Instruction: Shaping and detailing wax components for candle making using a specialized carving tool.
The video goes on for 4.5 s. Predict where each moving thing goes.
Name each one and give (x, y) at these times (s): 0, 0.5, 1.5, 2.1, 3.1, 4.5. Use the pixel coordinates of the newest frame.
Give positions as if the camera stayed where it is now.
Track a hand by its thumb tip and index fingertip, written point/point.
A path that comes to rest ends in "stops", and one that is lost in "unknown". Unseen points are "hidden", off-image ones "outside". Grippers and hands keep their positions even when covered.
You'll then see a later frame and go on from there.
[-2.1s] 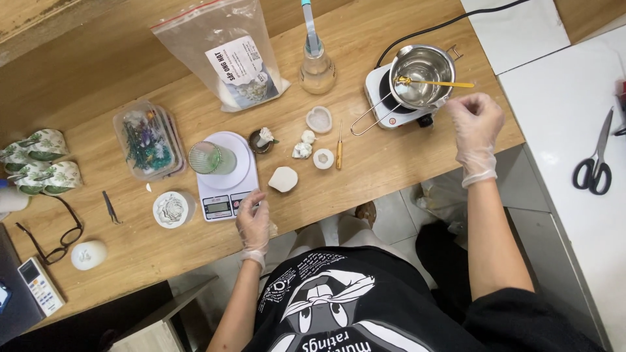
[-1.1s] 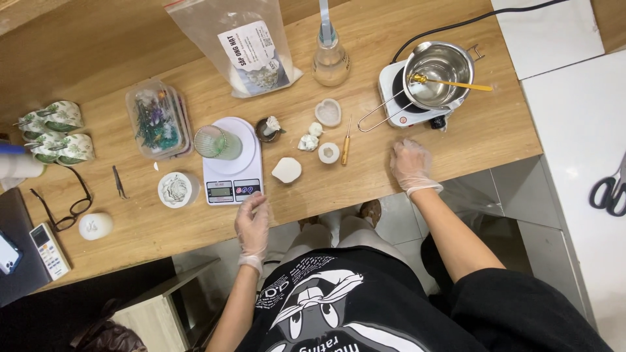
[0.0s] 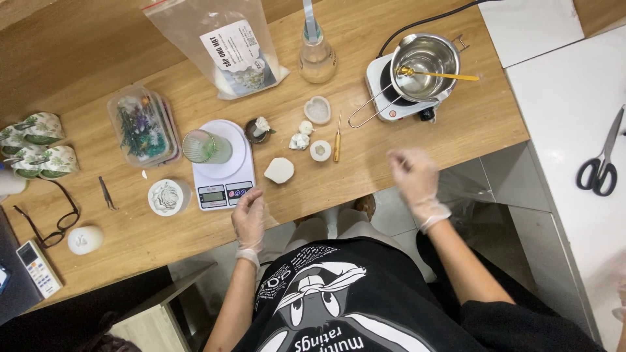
left hand: (262, 197)/(262, 190) (265, 191)/(266, 184) (266, 190)/(268, 183) (264, 199)/(265, 191) (292, 211)/(291, 202) (282, 214)/(282, 206)
right hand: (392, 155)/(392, 154) (363, 189)/(368, 187) (399, 153)/(403, 155) (469, 61)/(463, 56) (507, 93)/(507, 93) (505, 29)/(504, 23)

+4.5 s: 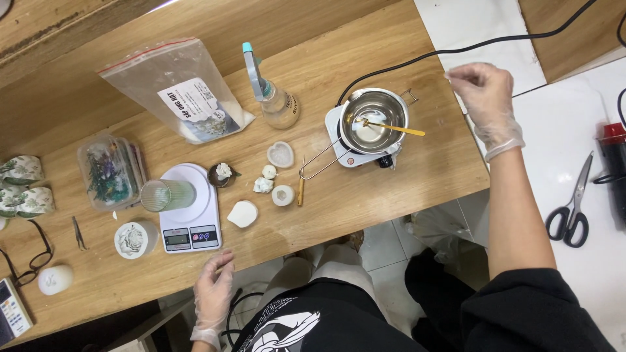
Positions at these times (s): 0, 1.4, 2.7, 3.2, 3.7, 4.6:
gold stirring spoon: (393, 127) (393, 127) (393, 127) (393, 127) (393, 127) (380, 125)
left hand: (232, 266)/(233, 256) (235, 267)/(237, 258) (240, 262)/(242, 253) (242, 261)/(245, 252) (241, 263)/(243, 254) (242, 254)/(245, 245)
right hand: (441, 90)/(439, 84) (442, 122)/(442, 119) (441, 122)/(444, 118) (439, 122)/(440, 119) (441, 118)/(446, 116) (388, 115)/(381, 117)

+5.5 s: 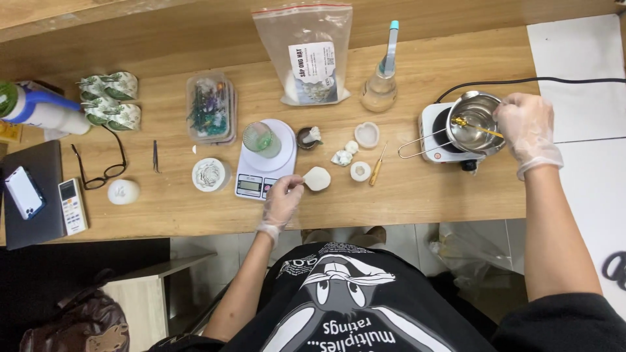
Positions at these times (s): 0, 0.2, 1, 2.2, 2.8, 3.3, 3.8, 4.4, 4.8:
white silicone petal mold half: (317, 178) (317, 178) (326, 177) (400, 189) (412, 167) (416, 153) (412, 144) (427, 138) (482, 132)
left hand: (301, 186)/(302, 180) (310, 181)/(306, 170) (328, 188)/(322, 161) (398, 188)/(405, 182) (404, 166)/(414, 157) (421, 136)/(439, 138) (415, 125)/(430, 120) (393, 105)/(440, 119) (390, 105)/(440, 116)
right hand: (502, 116)/(491, 115) (508, 127)/(499, 118) (388, 194)/(388, 188) (404, 194)/(396, 181) (411, 177)/(414, 162) (427, 155)/(425, 142) (431, 128)/(419, 141) (400, 139)/(456, 99) (503, 122)/(486, 107)

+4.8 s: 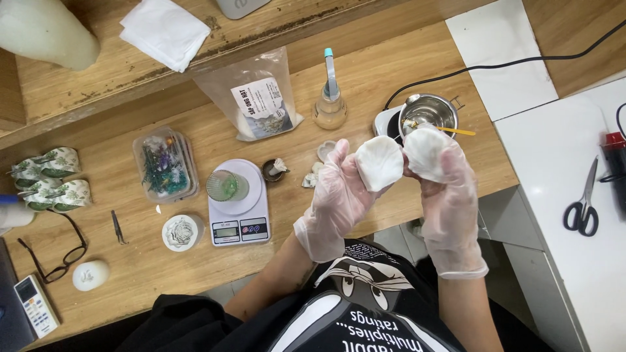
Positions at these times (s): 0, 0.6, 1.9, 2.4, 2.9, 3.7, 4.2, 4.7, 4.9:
white silicone petal mold half: (429, 153) (435, 154) hidden hidden (356, 216) hidden hidden hidden hidden
white silicone petal mold half: (379, 163) (377, 164) (210, 260) (195, 266) (319, 182) (406, 136) (399, 135) stops
wooden-handled needle carving tool: (346, 181) (346, 181) (346, 181) (370, 191) (421, 210) (469, 197) (459, 205) (475, 192) (479, 186)
left hand: (341, 140)/(388, 142) (338, 141)/(390, 144) (163, 274)/(194, 242) (148, 283)/(169, 233) (284, 163)/(312, 147) (379, 113)/(416, 97) (366, 113)/(406, 93) (368, 112)/(407, 95) (371, 111)/(411, 97)
right hand: (445, 149)/(427, 131) (472, 147)/(429, 130) (348, 184)/(353, 178) (346, 179)/(352, 172) (416, 212)/(413, 185) (445, 178)/(430, 177) (436, 181)/(428, 178) (454, 172)/(443, 165) (460, 168)/(448, 160)

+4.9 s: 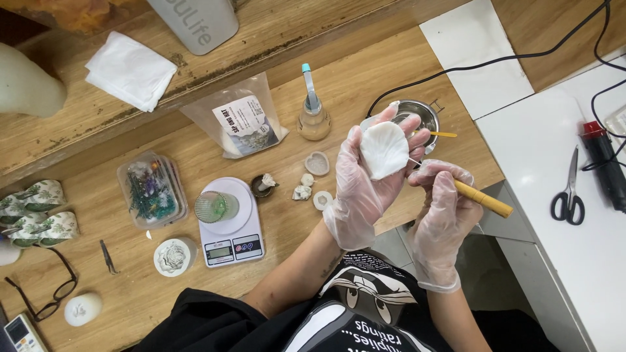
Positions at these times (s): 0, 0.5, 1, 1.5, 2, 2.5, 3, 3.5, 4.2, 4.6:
white silicone petal mold half: (384, 150) (385, 152) (384, 155) (385, 159) (384, 160) (386, 164) stops
wooden-handled needle carving tool: (466, 191) (465, 188) (469, 185) (463, 184) (459, 189) (463, 188) (453, 209) (442, 214) (447, 207) (453, 205)
left hand: (355, 124)/(392, 108) (355, 127)/(394, 112) (351, 132)/(393, 116) (351, 136)/(395, 122) (350, 136)/(395, 121) (353, 140)/(397, 126) (347, 141)/(390, 123) (343, 141)/(387, 123) (346, 141)/(391, 123) (348, 142)/(394, 125)
right hand: (445, 174)/(433, 167) (445, 172)/(432, 169) (451, 174)/(436, 174) (445, 172)/(428, 174) (438, 177)/(424, 179) (444, 180)/(430, 183) (424, 191)/(415, 186) (410, 194)/(404, 189) (415, 189)/(429, 187) (421, 186)/(434, 186)

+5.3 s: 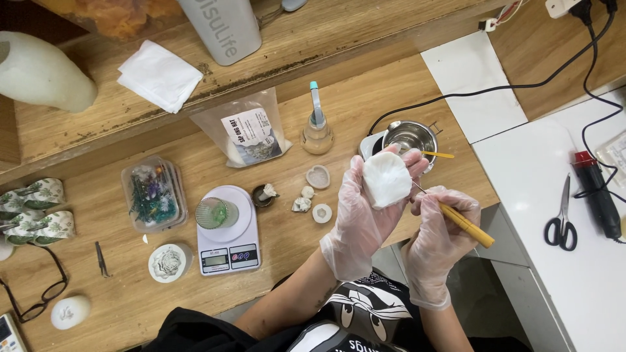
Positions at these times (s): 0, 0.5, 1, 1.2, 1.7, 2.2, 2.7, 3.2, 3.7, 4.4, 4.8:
white silicone petal mold half: (386, 179) (388, 182) (390, 183) (391, 183) (391, 185) (391, 188) (392, 190) (393, 190) (392, 191) stops
wooden-handled needle carving tool: (457, 217) (459, 213) (464, 213) (462, 209) (465, 210) (467, 202) (469, 201) (466, 199) (463, 197) (461, 198) (457, 191)
left hand: (354, 156)/(397, 146) (355, 158)/(402, 150) (357, 159)/(405, 150) (358, 159)/(406, 153) (359, 160)/(404, 155) (362, 160)/(411, 161) (362, 161)/(412, 162) (363, 162)/(412, 162) (362, 162)/(409, 162) (362, 163)/(409, 165) (363, 164)/(409, 168)
right hand: (428, 197)/(439, 198) (430, 195)/(441, 196) (435, 193)/(446, 195) (436, 192)/(448, 193) (437, 192)/(448, 193) (440, 189)/(448, 190) (442, 191)/(450, 194) (438, 188)/(445, 189) (435, 185)/(440, 188) (431, 187)/(438, 187) (431, 182)/(434, 181)

